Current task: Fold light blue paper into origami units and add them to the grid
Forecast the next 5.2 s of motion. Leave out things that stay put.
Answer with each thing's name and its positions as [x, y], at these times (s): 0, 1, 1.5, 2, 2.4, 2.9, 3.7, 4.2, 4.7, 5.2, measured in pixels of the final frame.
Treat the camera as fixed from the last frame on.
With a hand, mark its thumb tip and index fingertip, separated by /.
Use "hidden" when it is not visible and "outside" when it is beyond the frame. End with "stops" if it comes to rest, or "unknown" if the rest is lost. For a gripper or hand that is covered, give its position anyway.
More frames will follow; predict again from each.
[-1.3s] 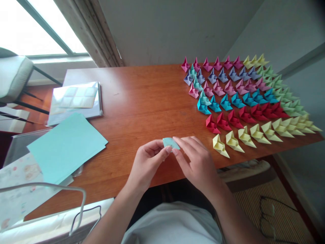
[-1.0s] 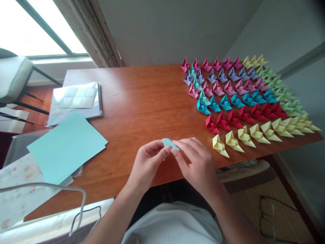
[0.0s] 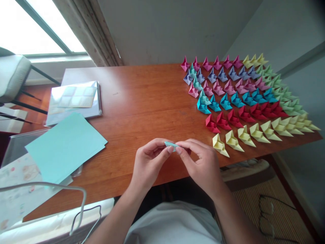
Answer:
light blue origami boat: [171, 144] [175, 145] [170, 146] [173, 152] [174, 153] [171, 148] [174, 151] [175, 153] [175, 151] [177, 149]
left hand: [175, 148]/[174, 147] [176, 151]/[175, 137] [176, 148]/[174, 145] [173, 148]/[170, 146] [175, 149]/[171, 149] [173, 145]/[170, 145] [175, 148]/[170, 147] [178, 151]/[174, 152] [177, 149]/[177, 149] [185, 151]/[181, 150]
right hand: [179, 148]/[175, 148] [179, 145]/[177, 149] [177, 152]/[174, 148] [181, 154]/[174, 150] [180, 154]/[174, 150] [179, 155]/[171, 150] [180, 150]/[179, 156] [181, 153]/[181, 160] [182, 152]/[182, 158] [184, 152]/[183, 158]

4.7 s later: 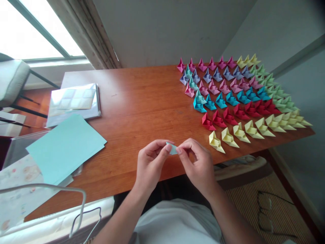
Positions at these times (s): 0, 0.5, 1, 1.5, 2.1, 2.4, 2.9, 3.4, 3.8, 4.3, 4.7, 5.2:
left hand: [174, 146]/[174, 146] [181, 148]/[178, 147] [184, 158]/[176, 152] [174, 152]/[173, 159] [174, 147]/[174, 155] [174, 148]/[173, 157] [176, 154]/[172, 152] [168, 153]/[170, 152] [167, 153]/[172, 151] [169, 154]/[173, 153] [167, 154]/[171, 155] [159, 150]/[162, 152]
right hand: [178, 149]/[179, 155] [181, 149]/[180, 155] [178, 149]/[177, 152] [177, 149]/[178, 157] [175, 148]/[180, 160] [175, 146]/[174, 151] [177, 150]/[177, 152] [177, 152]/[175, 155] [179, 150]/[176, 147] [178, 152]/[174, 154] [179, 153]/[175, 155] [183, 153]/[180, 155]

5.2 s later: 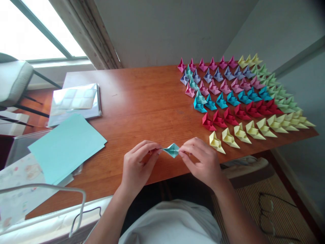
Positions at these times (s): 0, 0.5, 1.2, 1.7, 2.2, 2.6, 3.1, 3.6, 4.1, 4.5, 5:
light blue origami boat: [172, 150] [169, 147] [168, 149] [170, 150] [170, 150] [170, 150] [169, 148] [168, 149] [166, 147] [166, 147] [176, 138]
left hand: [159, 150]/[162, 151] [152, 148]/[154, 149] [157, 151]/[161, 151] [160, 152]/[164, 152] [162, 152]/[165, 151] [161, 151]/[164, 150] [154, 149]/[157, 151] [156, 150]/[159, 149] [154, 148]/[157, 144] stops
right hand: [183, 153]/[180, 155] [188, 150]/[185, 152] [184, 150]/[180, 152] [182, 151]/[178, 153] [180, 151]/[176, 152] [182, 151]/[177, 151] [187, 147]/[185, 150] [183, 149]/[179, 151] [179, 149]/[176, 149] [170, 150]/[170, 150] [185, 137]/[185, 143]

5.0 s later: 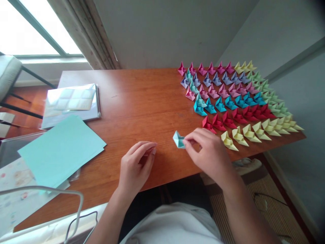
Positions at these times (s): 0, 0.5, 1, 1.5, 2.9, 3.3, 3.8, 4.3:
light blue origami boat: [179, 141] [215, 112] [212, 113] [211, 113] [211, 118] stops
light blue paper sheet: [62, 149] [62, 149] [62, 149] [62, 149] [62, 149] [62, 149] [62, 149] [66, 155]
left hand: [154, 151]/[158, 149] [154, 152]/[158, 149] [154, 152]/[158, 149] [154, 152]/[158, 149] [154, 152]/[158, 150] [145, 151]/[148, 146] [128, 170]/[116, 152] [95, 167]/[89, 156]
right hand: [187, 140]/[187, 146] [223, 114]/[222, 117] [220, 115]/[218, 118] [219, 115]/[217, 118] [224, 122]/[226, 123] [213, 129]/[212, 133] [179, 155]/[178, 159] [176, 158]/[174, 162]

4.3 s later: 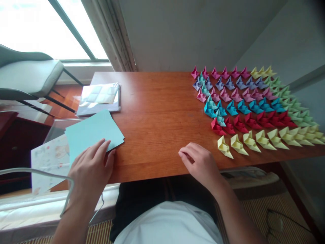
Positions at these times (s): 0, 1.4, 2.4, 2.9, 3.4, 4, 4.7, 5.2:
light blue paper sheet: [93, 137] [92, 134] [176, 137] [180, 136] [173, 141] [170, 140] [172, 139] [177, 145]
left hand: [112, 151]/[109, 141] [102, 148]/[101, 145] [183, 169]/[188, 152] [166, 143]/[161, 123] [156, 143]/[154, 128] [183, 168]/[181, 147] [178, 162]/[180, 146] [163, 141]/[160, 139]
right hand: [183, 153]/[181, 157] [183, 153]/[181, 157] [189, 145]/[185, 138] [195, 143]/[192, 140] [190, 144]/[187, 138] [187, 137]/[185, 132] [190, 139]/[188, 140] [196, 142]/[196, 144]

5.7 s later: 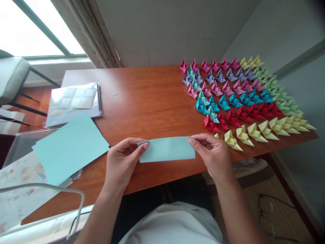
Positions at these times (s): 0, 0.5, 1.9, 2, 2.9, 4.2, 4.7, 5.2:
light blue paper sheet: [167, 149] [167, 150] [167, 150] [167, 150] [163, 152] [163, 142] [163, 141] [161, 139]
left hand: [149, 145]/[144, 142] [149, 145]/[143, 142] [150, 145]/[146, 144] [150, 145]/[146, 144] [145, 146]/[140, 146] [143, 137]/[147, 131] [152, 138]/[152, 137] [154, 152]/[159, 148]

